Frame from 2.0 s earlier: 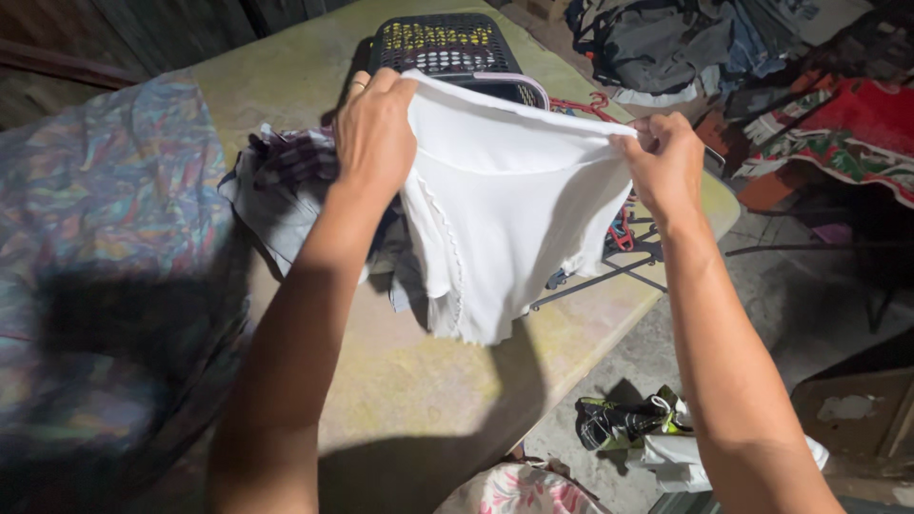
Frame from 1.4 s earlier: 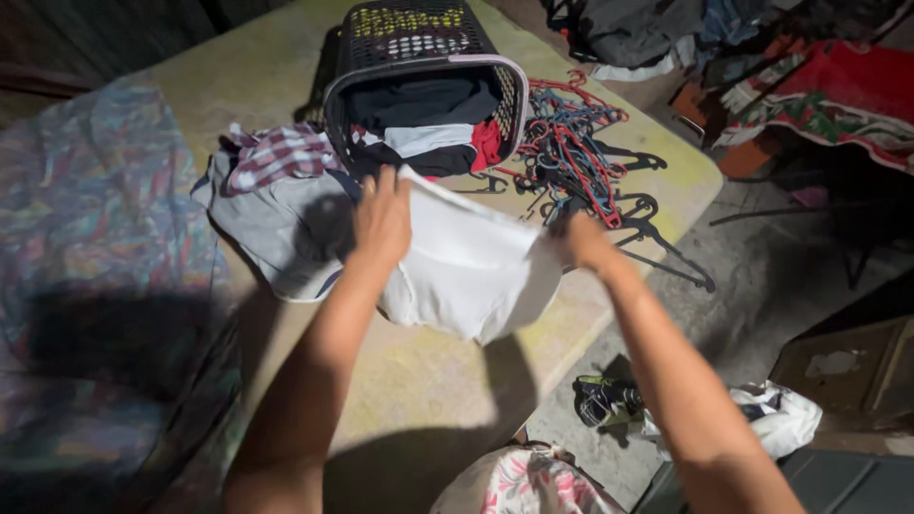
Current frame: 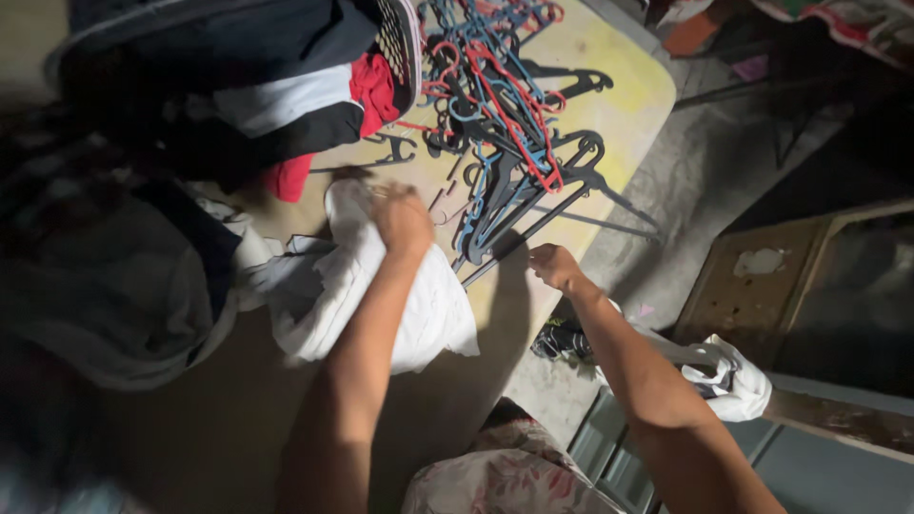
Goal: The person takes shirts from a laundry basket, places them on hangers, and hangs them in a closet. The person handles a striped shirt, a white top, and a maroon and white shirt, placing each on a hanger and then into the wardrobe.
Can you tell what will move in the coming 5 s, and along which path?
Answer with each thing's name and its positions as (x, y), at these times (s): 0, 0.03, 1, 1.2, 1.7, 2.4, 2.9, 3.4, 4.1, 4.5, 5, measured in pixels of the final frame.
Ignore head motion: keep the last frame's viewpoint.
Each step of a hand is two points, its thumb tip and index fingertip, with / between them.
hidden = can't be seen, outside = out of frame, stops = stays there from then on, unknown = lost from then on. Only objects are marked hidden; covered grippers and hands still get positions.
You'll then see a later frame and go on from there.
white short-sleeved top: (364, 286) (376, 282) (376, 282) (376, 282) (376, 282) (376, 282) (392, 287) (402, 288) (394, 301) (398, 310) (408, 314)
black plastic hanger: (517, 193) (517, 193) (525, 191) (517, 192) (466, 222) (481, 292) (493, 247) (506, 243) (480, 258) (474, 268) (492, 269)
left hand: (416, 202)/(414, 201) (427, 209)/(428, 211) (485, 243)/(481, 242) (469, 252)/(466, 249) (388, 299)/(387, 291) (367, 290)/(368, 287) (371, 223)/(359, 208) (375, 208)/(366, 203) (373, 270)/(366, 249) (382, 294)/(366, 280) (363, 257)/(359, 256)
right hand: (529, 263)/(530, 256) (529, 265)/(529, 258) (526, 250)/(523, 257) (523, 253)/(520, 256) (514, 260)/(510, 260) (500, 275)/(504, 269) (531, 250)/(533, 256) (532, 248)/(526, 251) (495, 257)/(489, 264) (496, 270)/(489, 275) (515, 275)/(505, 279)

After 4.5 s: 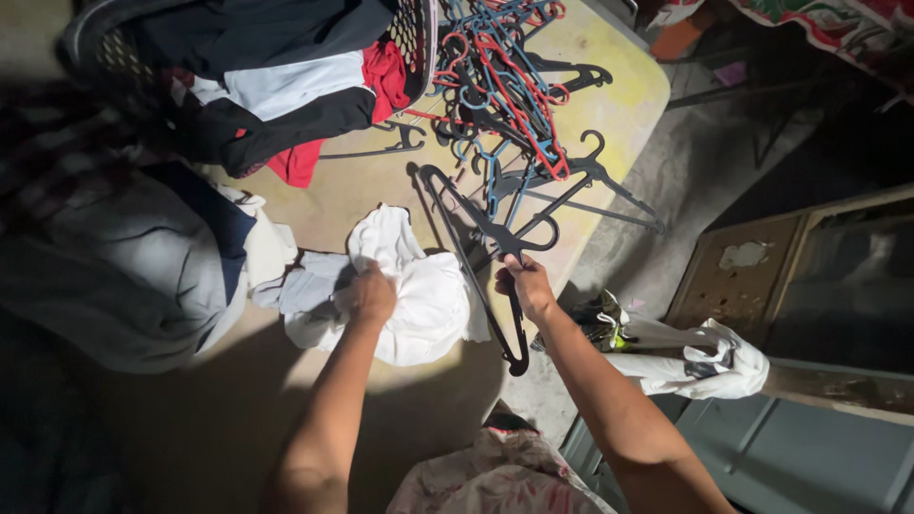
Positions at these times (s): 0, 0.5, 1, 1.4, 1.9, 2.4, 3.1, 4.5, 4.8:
white short-sleeved top: (407, 297) (415, 302) (408, 302) (398, 332) (409, 353) (416, 384) (431, 364) (402, 350) (406, 356)
black plastic hanger: (486, 254) (504, 255) (506, 247) (474, 287) (448, 312) (462, 326) (476, 304) (517, 326) (511, 345)
left hand: (392, 279)/(376, 266) (373, 244)/(368, 243) (378, 275)/(364, 263) (415, 302)/(407, 295) (349, 303)/(357, 287) (376, 345)/(391, 333) (416, 344)/(410, 329) (362, 307)/(362, 296) (365, 312)/(377, 296)
right hand: (508, 256)/(500, 261) (527, 260)/(517, 265) (516, 268)/(525, 258) (487, 306)/(471, 280) (477, 331)/(479, 318) (501, 337)/(503, 320) (503, 319)/(505, 317) (550, 329)/(561, 338) (534, 350)/(557, 354)

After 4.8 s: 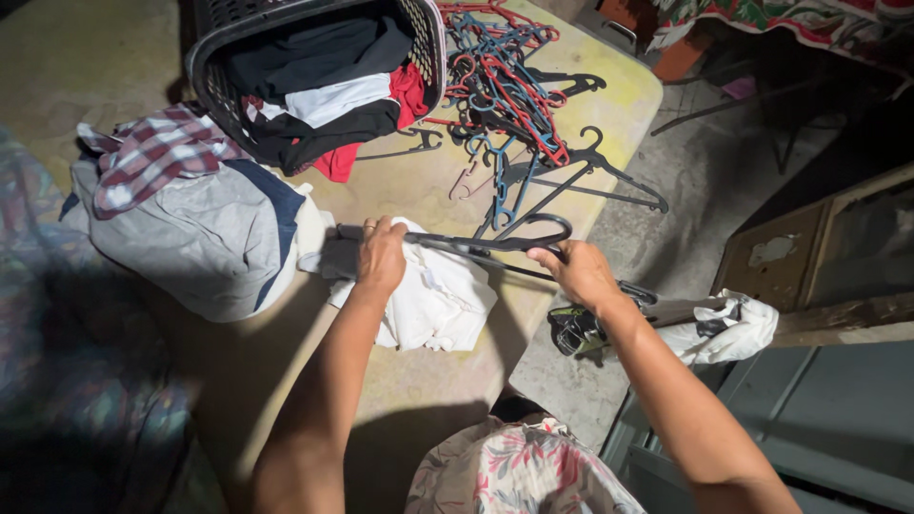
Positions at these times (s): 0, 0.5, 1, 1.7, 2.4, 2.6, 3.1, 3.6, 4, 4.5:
white short-sleeved top: (428, 297) (410, 287) (427, 246) (426, 276) (418, 270) (428, 277) (412, 270) (421, 272) (429, 276) (436, 272)
black plastic hanger: (511, 257) (481, 259) (498, 226) (480, 193) (482, 171) (515, 193) (462, 166) (436, 176) (437, 189) (441, 196)
left hand: (393, 244)/(403, 232) (452, 262)/(457, 239) (401, 208)/(370, 168) (421, 217)/(412, 213) (416, 205)/(410, 200) (437, 214)/(435, 210) (389, 204)/(386, 198) (368, 219)/(365, 217) (366, 225)/(359, 215) (368, 230)/(363, 220)
right hand: (529, 255)/(552, 267) (490, 258)/(505, 268) (524, 218)/(531, 240) (491, 261)/(492, 261) (477, 274)/(477, 280) (459, 267)/(463, 259) (505, 270)/(510, 264) (527, 248)/(529, 241) (539, 245)/(545, 238) (557, 225)/(548, 224)

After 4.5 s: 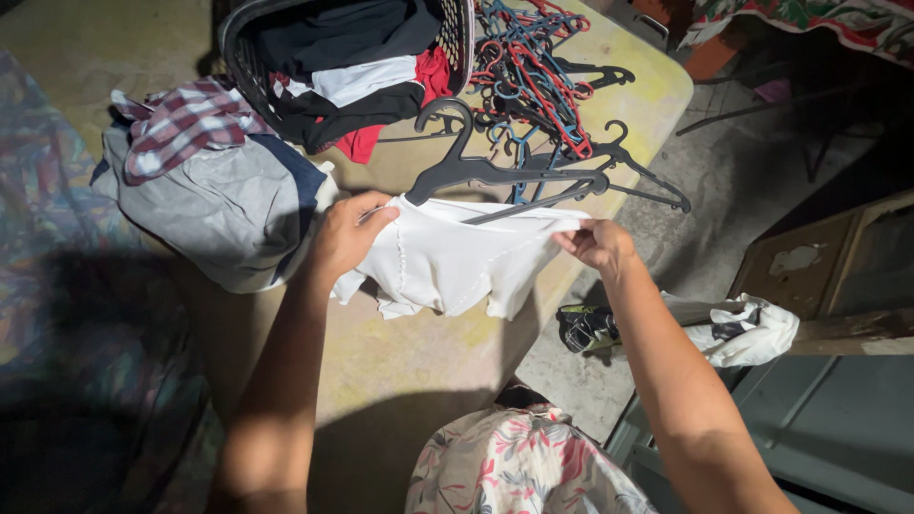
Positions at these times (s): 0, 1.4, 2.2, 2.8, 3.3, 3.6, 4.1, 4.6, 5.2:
white short-sleeved top: (457, 260) (479, 192) (500, 270) (510, 260) (501, 264) (501, 266) (521, 265) (513, 230) (498, 226)
black plastic hanger: (468, 183) (478, 73) (535, 167) (550, 148) (539, 156) (542, 152) (546, 170) (518, 103) (505, 86)
left hand: (394, 213)/(388, 202) (373, 113)/(369, 102) (456, 182)/(454, 182) (402, 169)/(404, 165) (431, 189)/(425, 177) (455, 182)/(448, 173) (460, 194)/(452, 181) (416, 149)/(413, 134) (405, 145)/(404, 132)
right hand: (582, 219)/(572, 218) (627, 178)/(626, 161) (630, 180)/(627, 166) (650, 168)/(649, 167) (637, 175)/(635, 170) (644, 165)/(646, 158) (674, 118)/(671, 120) (679, 121)/(689, 81) (637, 132)/(666, 126)

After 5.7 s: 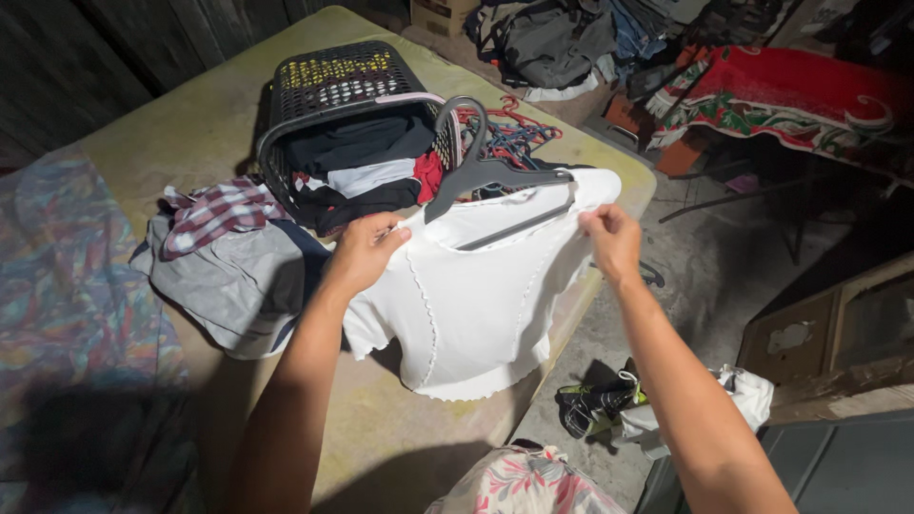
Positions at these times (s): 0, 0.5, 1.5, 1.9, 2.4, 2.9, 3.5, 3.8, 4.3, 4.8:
white short-sleeved top: (478, 293) (496, 287) (493, 286) (476, 271) (486, 285) (479, 293) (462, 250) (458, 203) (451, 230) (479, 248)
black plastic hanger: (486, 190) (497, 207) (534, 190) (540, 172) (490, 207) (502, 205) (471, 140) (454, 76) (436, 87) (495, 135)
left hand: (407, 233)/(404, 226) (418, 252)/(415, 243) (365, 252)/(361, 246) (337, 194)/(334, 179) (412, 248)/(413, 237) (382, 229)/(388, 225) (375, 184)/(367, 169) (340, 126)/(329, 111) (331, 118)/(323, 102) (396, 154)/(393, 144)
right hand: (587, 216)/(591, 217) (608, 195)/(612, 195) (627, 218)/(626, 209) (636, 205)/(633, 197) (616, 206)/(605, 200) (605, 219)/(599, 217) (587, 238)/(597, 227) (592, 229)/(606, 215) (664, 211)/(661, 210) (612, 168)/(612, 157)

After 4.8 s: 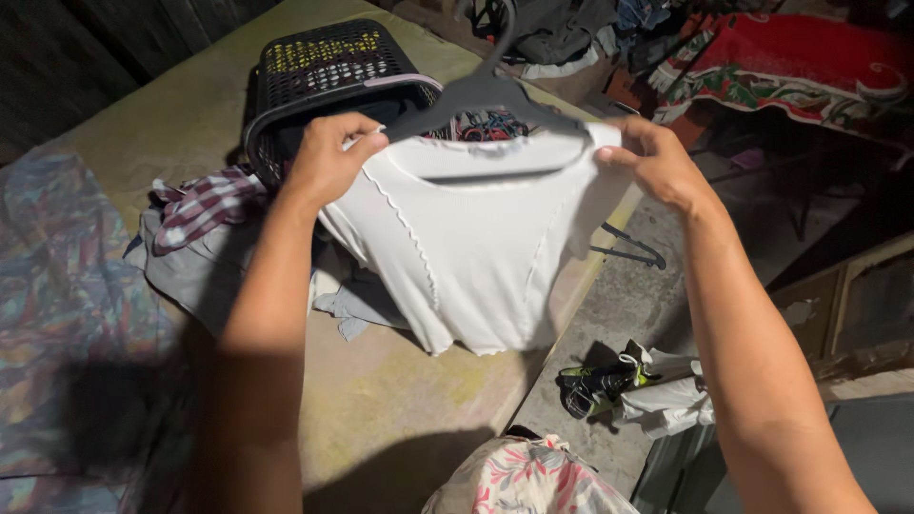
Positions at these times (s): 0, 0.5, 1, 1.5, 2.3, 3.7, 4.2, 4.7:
white short-sleeved top: (471, 236) (472, 257) (478, 250) (480, 226) (535, 198) (588, 368) (620, 497) outside
black plastic hanger: (486, 117) (475, 157) (496, 150) (514, 95) (584, 73) (657, 303) (703, 433) outside
left hand: (383, 140)/(380, 130) (395, 134)/(395, 135) (410, 171)/(409, 158) (375, 145)/(371, 116) (381, 110)/(375, 73) (579, 267)/(586, 241) (616, 369)/(634, 351) outside
right hand: (607, 149)/(607, 138) (581, 169)/(581, 171) (603, 131)/(595, 127) (626, 129)/(629, 127) (705, 138)/(706, 136) (735, 435)/(731, 424) outside outside

